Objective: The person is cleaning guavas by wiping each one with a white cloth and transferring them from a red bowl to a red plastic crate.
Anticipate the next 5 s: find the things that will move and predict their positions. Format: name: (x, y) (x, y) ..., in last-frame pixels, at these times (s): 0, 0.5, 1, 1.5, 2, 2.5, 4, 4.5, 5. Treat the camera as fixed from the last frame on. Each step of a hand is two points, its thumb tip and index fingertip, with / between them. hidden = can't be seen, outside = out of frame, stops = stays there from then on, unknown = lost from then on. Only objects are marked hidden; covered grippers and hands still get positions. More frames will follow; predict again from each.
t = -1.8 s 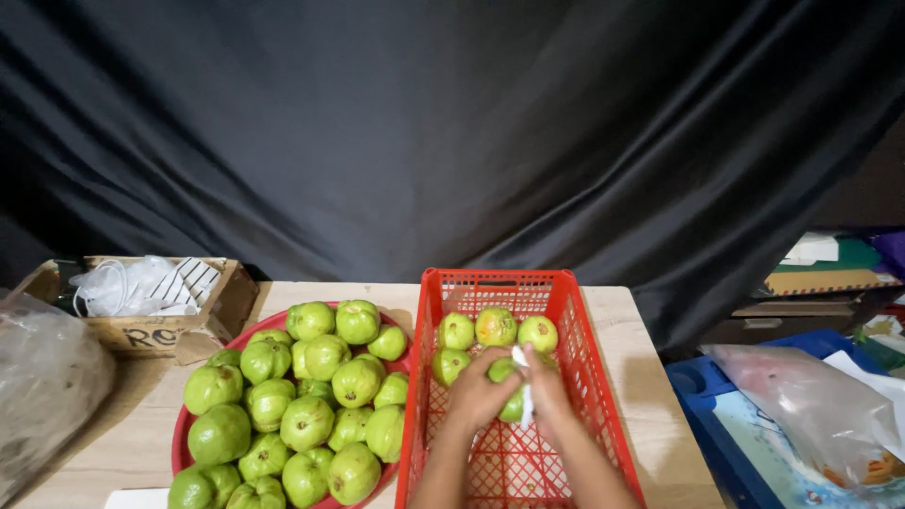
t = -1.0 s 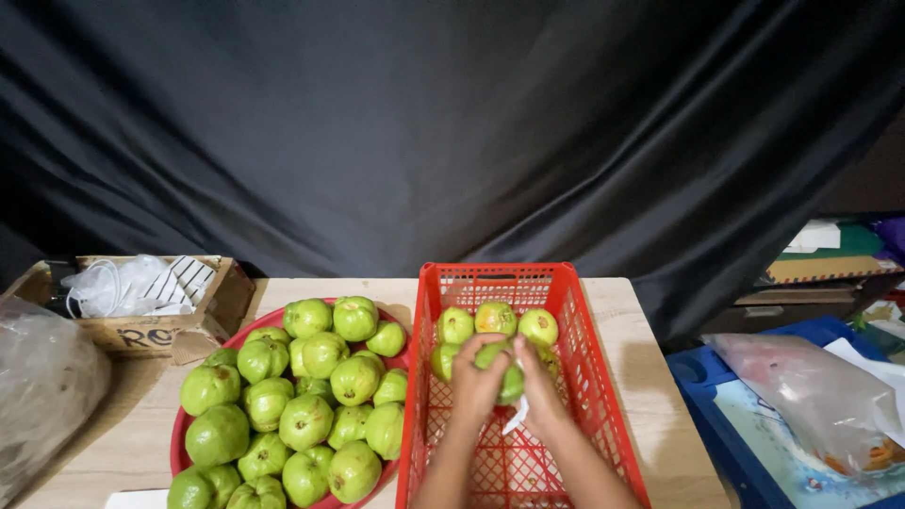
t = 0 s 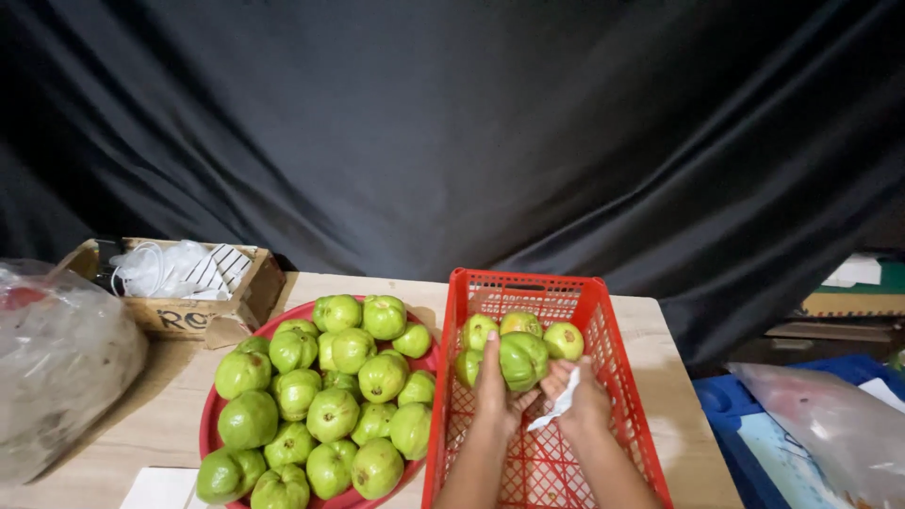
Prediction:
large green guava: (522, 362) (523, 375) (545, 396) (513, 383) (532, 395) (532, 394) (542, 384) (518, 365) (551, 369)
white wiping cloth: (561, 400) (527, 371) (563, 392) (524, 366) (547, 402) (544, 416) (563, 414) (535, 394) (559, 397)
left hand: (492, 332)/(513, 343) (503, 346)/(517, 355) (546, 363)/(547, 360) (497, 351)/(504, 358) (521, 355)/(525, 359) (527, 364)/(530, 363) (543, 355)/(548, 355) (498, 341)/(531, 349) (538, 341)/(547, 354)
right hand: (586, 358)/(559, 359) (530, 370)/(517, 345) (567, 354)/(554, 341) (519, 368)/(512, 344) (547, 356)/(535, 345) (550, 361)/(533, 348) (550, 348)/(528, 349) (535, 358)/(539, 338) (583, 351)/(551, 344)

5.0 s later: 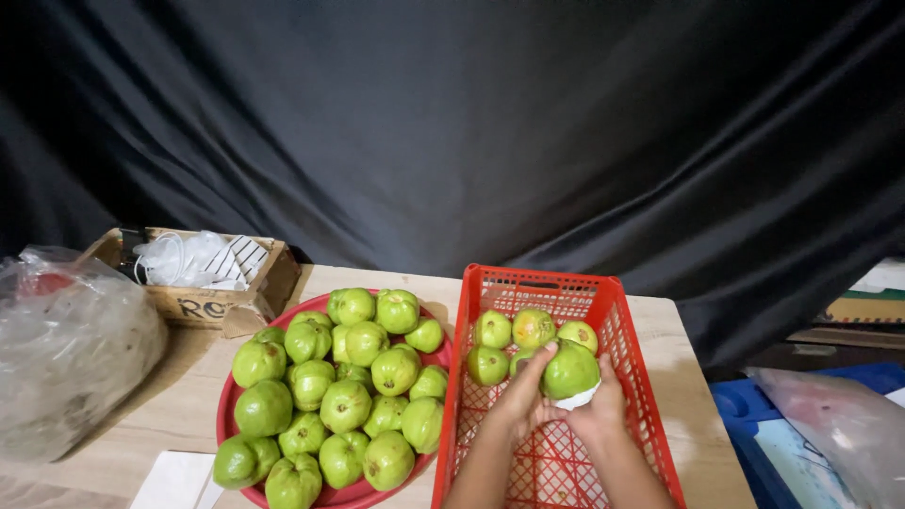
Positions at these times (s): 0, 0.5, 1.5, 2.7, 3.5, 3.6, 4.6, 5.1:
large green guava: (570, 370) (556, 375) (564, 385) (558, 375) (557, 395) (555, 392) (554, 379) (547, 377)
white wiping cloth: (577, 399) (568, 408) (574, 414) (575, 397) (572, 426) (568, 423) (576, 389) (575, 409)
left hand: (558, 342)/(566, 355) (573, 373)/(556, 353) (562, 357)/(559, 368) (560, 355)/(544, 350) (579, 370)/(556, 355) (566, 355)/(549, 362) (525, 345)/(523, 354) (540, 349)/(539, 353)
right hand: (602, 353)/(569, 345) (586, 351)/(570, 336) (594, 347)/(565, 339) (605, 355)/(579, 347) (579, 361)/(559, 348) (579, 357)/(559, 348) (590, 359)/(566, 351) (558, 359)/(553, 337)

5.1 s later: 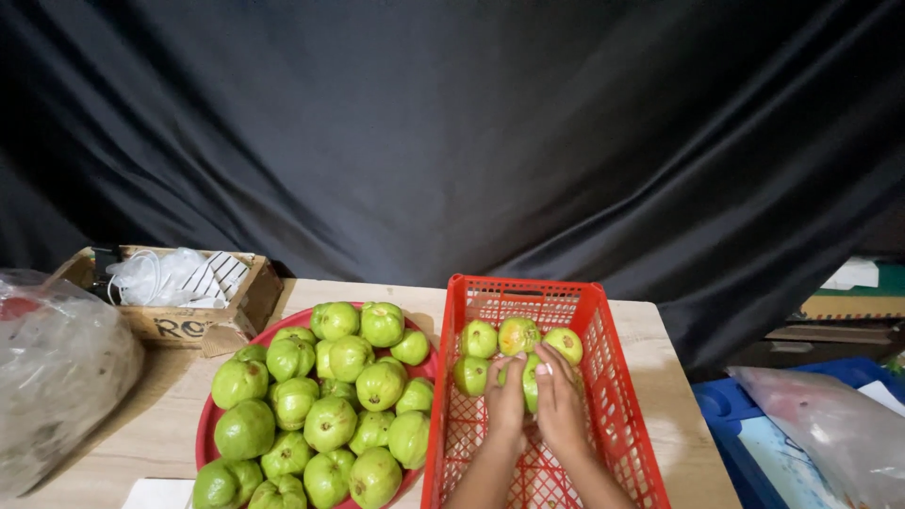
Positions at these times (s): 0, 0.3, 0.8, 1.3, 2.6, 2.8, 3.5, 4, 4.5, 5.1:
large green guava: (530, 385) (546, 396) (536, 400) (549, 403) (524, 385) (525, 385) (532, 384) (539, 392) stops
white wiping cloth: (560, 416) (559, 429) (550, 438) (568, 423) (545, 396) (544, 397) (552, 399) (564, 386) (563, 387) (560, 374)
left hand: (523, 357)/(522, 361) (546, 371)/(541, 368) (535, 371)/(534, 370) (547, 376)/(549, 375) (491, 359)/(508, 364) (492, 360)/(509, 364) (501, 358)/(510, 363) (511, 368)/(529, 372) (533, 357)/(521, 373) (540, 357)/(530, 364)
right hand: (541, 367)/(535, 345) (570, 361)/(551, 355) (552, 366)/(536, 356) (560, 367)/(549, 368) (559, 364)/(540, 353) (558, 365)/(540, 354) (564, 364)/(547, 353) stops

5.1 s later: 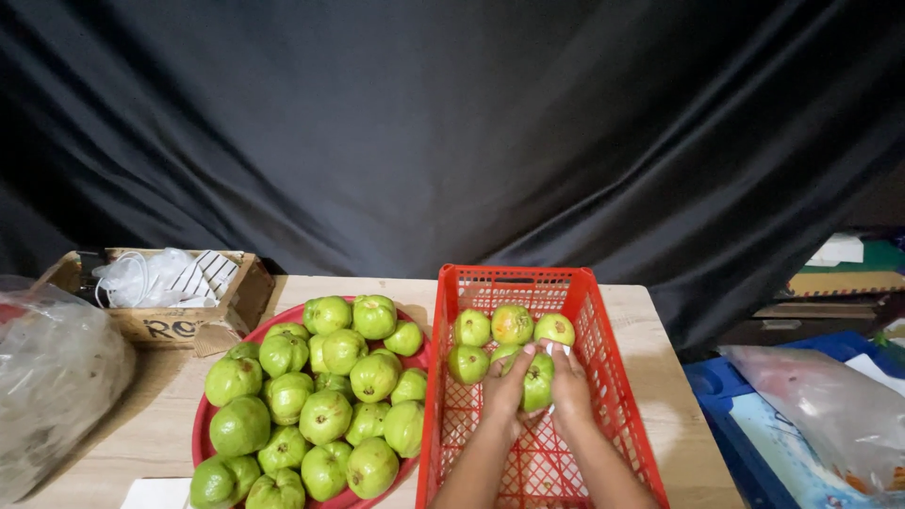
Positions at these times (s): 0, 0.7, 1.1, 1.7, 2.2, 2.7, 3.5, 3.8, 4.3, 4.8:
large green guava: (534, 382) (529, 374) (510, 370) (512, 372) (528, 373) (534, 378) (535, 377) (517, 373) (527, 371) (525, 370)
white wiping cloth: (553, 359) (545, 378) (520, 373) (517, 369) (546, 387) (549, 392) (555, 390) (533, 392) (546, 394) (538, 390)
left hand: (533, 343)/(523, 351) (514, 343)/(516, 350) (496, 341)/(501, 341) (497, 342)/(503, 346) (515, 344)/(519, 349) (527, 346)/(524, 350) (519, 344)/(527, 351) (492, 343)/(502, 349) (501, 341)/(516, 343) (505, 339)/(526, 352)
right hand: (556, 346)/(542, 339) (554, 342)/(529, 337) (514, 360)/(506, 338) (510, 361)/(507, 335) (551, 346)/(532, 343) (556, 344)/(534, 340) (554, 347)/(535, 344) (550, 349)/(531, 337) (551, 349)/(532, 345) (552, 344)/(537, 330)

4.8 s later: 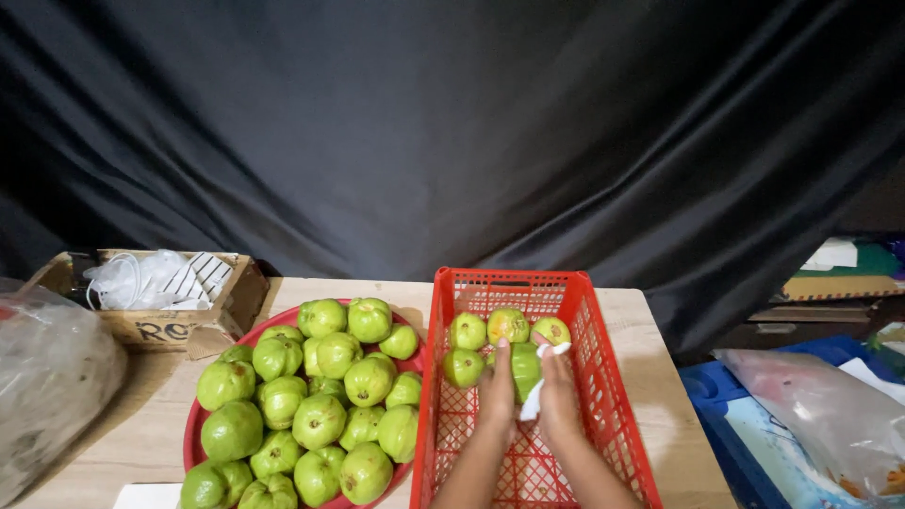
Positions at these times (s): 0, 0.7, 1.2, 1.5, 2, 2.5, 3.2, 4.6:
large green guava: (523, 372) (533, 378) (523, 370) (538, 372) (539, 360) (511, 362) (542, 365) (507, 354)
white wiping cloth: (536, 392) (553, 392) (545, 380) (576, 385) (557, 373) (532, 380) (565, 386) (528, 370)
left hand: (503, 340)/(524, 354) (527, 349)/(529, 348) (515, 344)/(507, 342) (549, 369)/(538, 344) (525, 343)/(544, 360) (521, 343)/(509, 345) (541, 363)/(511, 343) (494, 342)/(492, 360)
right hand: (551, 346)/(535, 331) (560, 349)/(541, 353) (554, 351)/(529, 351) (576, 350)/(547, 341) (576, 341)/(551, 328) (531, 355)/(522, 329) (585, 348)/(562, 336) (530, 357)/(536, 336)

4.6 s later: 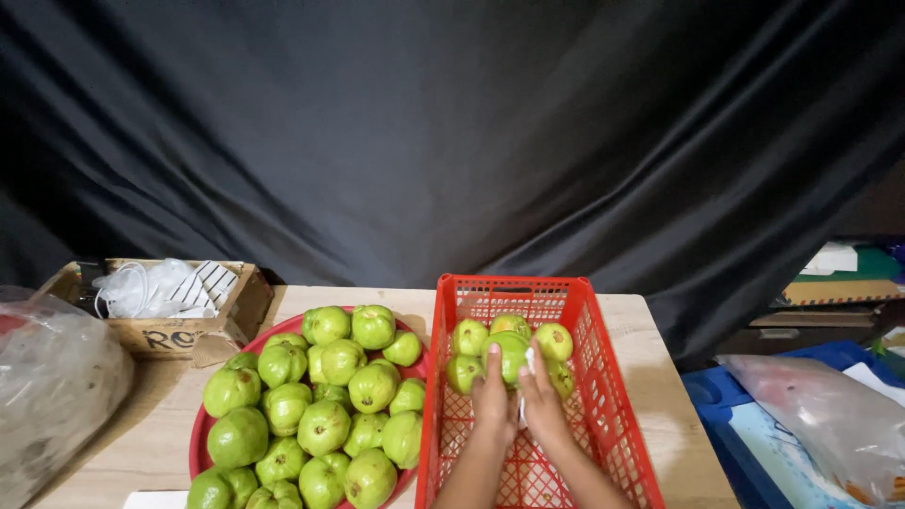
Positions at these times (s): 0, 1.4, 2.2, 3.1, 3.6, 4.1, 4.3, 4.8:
large green guava: (506, 359) (512, 376) (528, 381) (529, 378) (529, 376) (522, 392) (525, 405) (531, 388)
white wiping cloth: (527, 375) (528, 393) (543, 406) (551, 417) (541, 407) (540, 424) (548, 433) (554, 398)
left hand: (494, 346)/(492, 365) (498, 352)/(504, 348) (530, 360)/(514, 353) (537, 371)/(532, 352) (511, 346)/(512, 359) (520, 354)/(526, 359) (536, 365)/(531, 365) (516, 351)/(514, 360)
right hand: (529, 362)/(535, 340) (529, 360)/(527, 341) (554, 360)/(542, 358) (560, 347)/(537, 339) (555, 353)/(539, 340) (537, 352)/(518, 342) (538, 360)/(514, 356) (555, 363)/(540, 357)

